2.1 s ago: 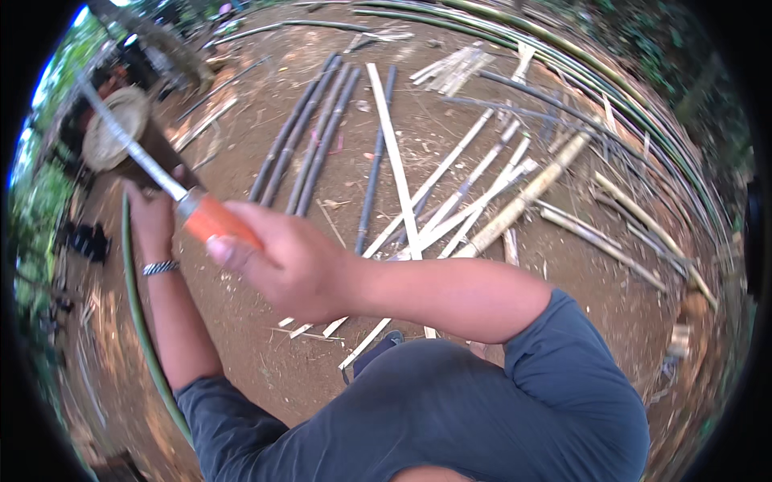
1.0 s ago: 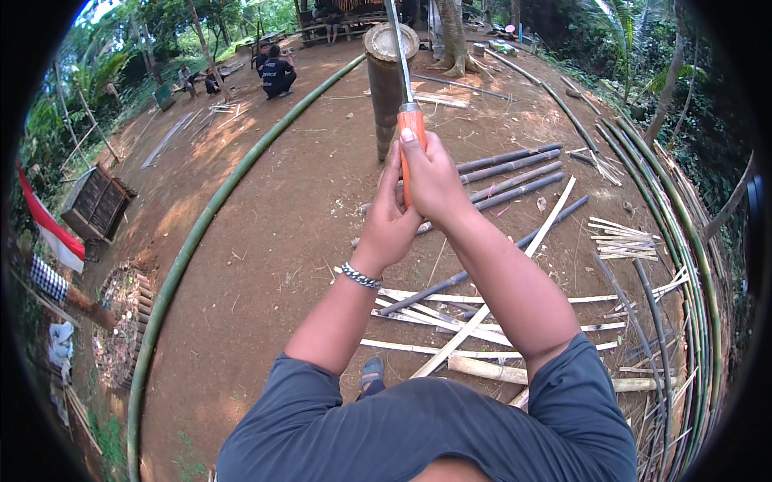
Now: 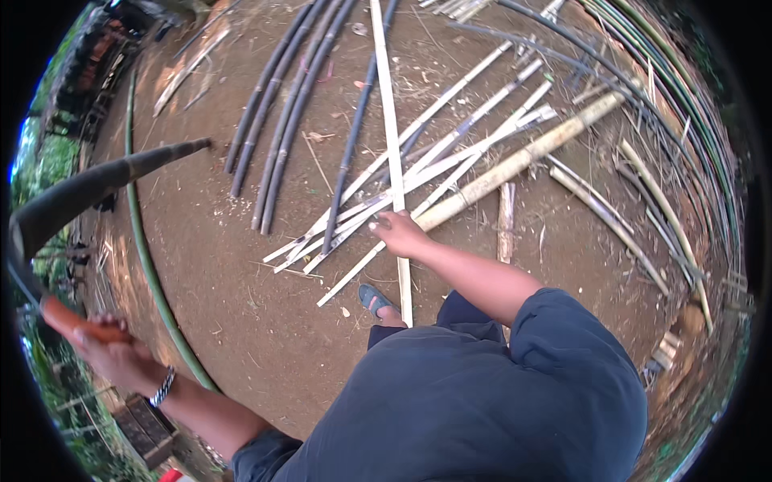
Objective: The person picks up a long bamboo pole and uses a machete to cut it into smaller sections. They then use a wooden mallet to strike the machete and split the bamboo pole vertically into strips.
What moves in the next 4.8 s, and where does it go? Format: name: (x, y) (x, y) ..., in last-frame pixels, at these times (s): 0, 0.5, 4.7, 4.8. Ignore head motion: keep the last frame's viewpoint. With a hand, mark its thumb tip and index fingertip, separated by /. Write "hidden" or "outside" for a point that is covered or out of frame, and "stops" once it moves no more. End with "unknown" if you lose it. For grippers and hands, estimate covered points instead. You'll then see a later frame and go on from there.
thick dark bamboo pole: (115, 175) (263, 127) (39, 247) (41, 243)
left hand: (78, 330)/(81, 317) (162, 256)/(158, 235) (43, 283)/(32, 276) (42, 279)/(31, 273)
right hand: (372, 226)/(385, 215) (493, 272)/(503, 273) unknown

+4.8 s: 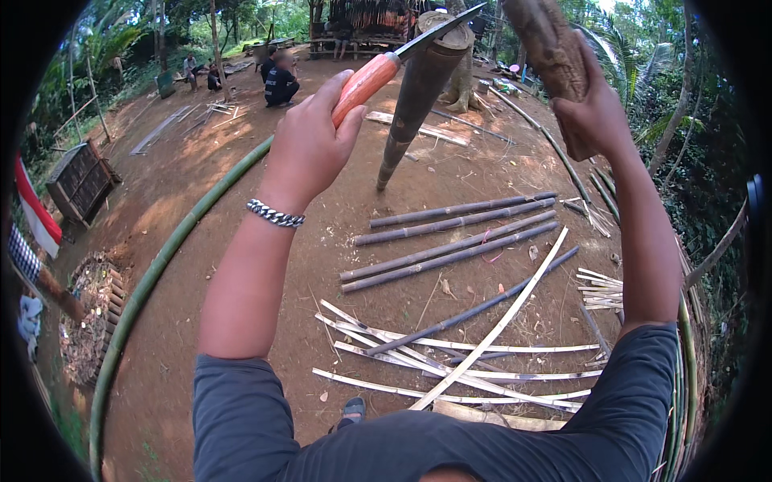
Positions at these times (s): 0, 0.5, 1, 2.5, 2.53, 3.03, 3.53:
machete with orange handle: (408, 49) (420, 38) (406, 58) (333, 44) (329, 43) (329, 56) (324, 49)
thick dark bamboo pole: (413, 106) (421, 92) (410, 97) (350, 82) (347, 82) (347, 78) (340, 78)
short wooden log mallet: (552, 58) (675, 41) (523, 59) outside outside (456, 51) (505, 0)
left hand: (357, 103)/(346, 71) (374, 92)/(363, 63) (363, 116)/(356, 85) (305, 87)/(302, 59) (302, 86)/(299, 59) (302, 94)/(298, 71) (297, 87)/(294, 64)

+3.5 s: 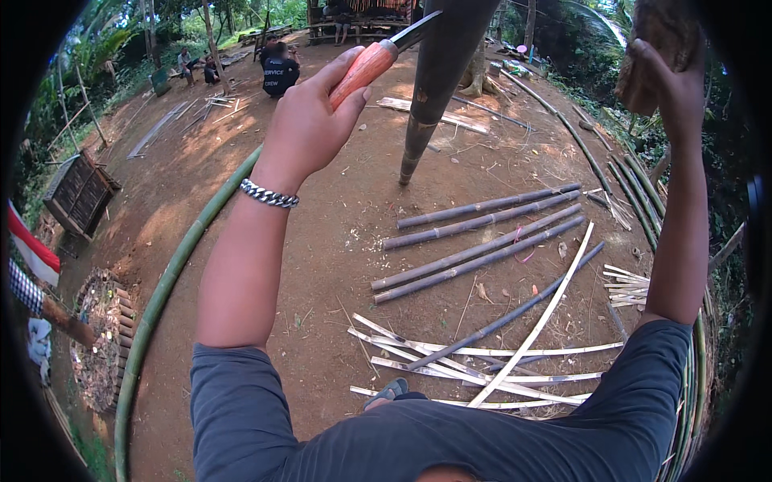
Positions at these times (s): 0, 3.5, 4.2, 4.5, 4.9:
machete with orange handle: (408, 35) (371, 22) (370, 29) (349, 41) (399, 46)
thick dark bamboo pole: (434, 84) (384, 53) (381, 54) (369, 51) (416, 56)
short wooden log mallet: (657, 42) (549, 15) (481, 55) (458, 71) (505, 71)
left hand: (365, 92)/(352, 54) (343, 47)/(339, 31) (342, 50)/(339, 34) (325, 57)/(321, 43) (359, 57)/(354, 39)
right hand: (643, 56)/(670, 21) (513, 40)/(543, 5) (541, 15)/outside (462, 95)/(479, 63) (471, 128)/(519, 95)

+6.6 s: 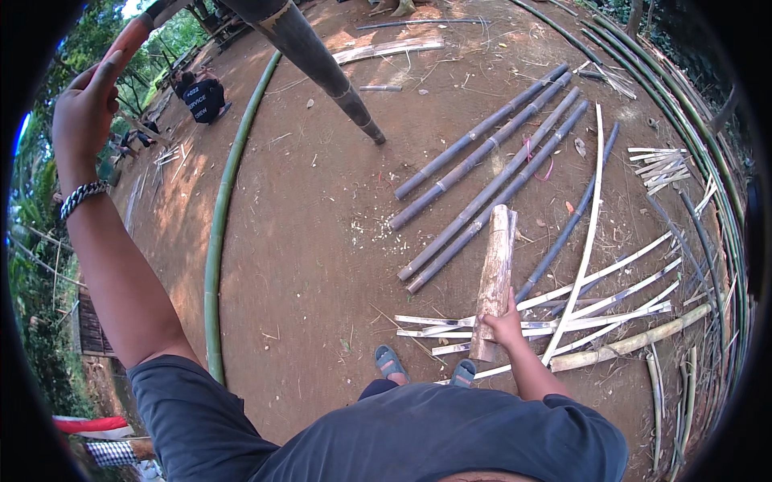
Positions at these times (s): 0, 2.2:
machete with orange handle: (160, 11) outside
thick dark bamboo pole: (308, 54) (267, 33)
left hand: (117, 56)/(113, 71) (191, 70)/(185, 59)

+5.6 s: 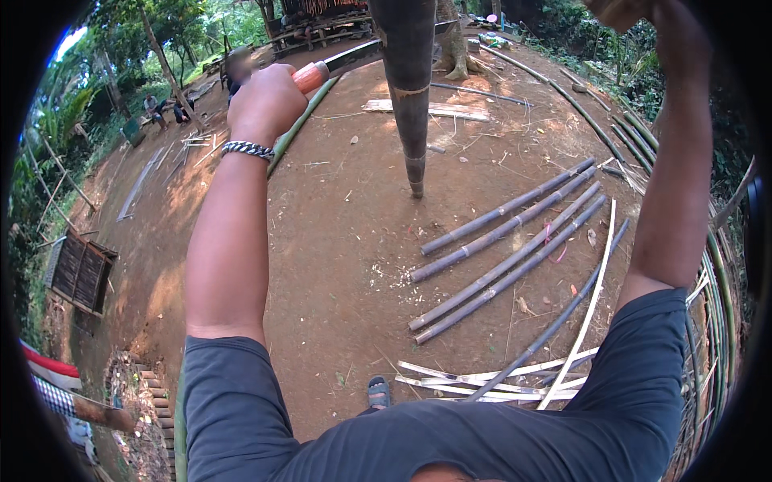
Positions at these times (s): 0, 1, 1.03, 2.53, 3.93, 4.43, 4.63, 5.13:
machete with orange handle: (350, 58) (341, 80) (339, 80) (332, 31) outside outside outside (329, 9)
thick dark bamboo pole: (409, 87) (401, 87) (398, 94) (356, 63) (326, 25) (312, 29) (299, 28) (321, 30)
short wooden log mallet: (618, 11) (526, 414) (522, 427) hidden hidden hidden hidden hidden
left hand: (291, 91)/(290, 87) (331, 120)/(321, 125) (321, 124)/(312, 130) (318, 60)/(311, 65) outside outside outside outside

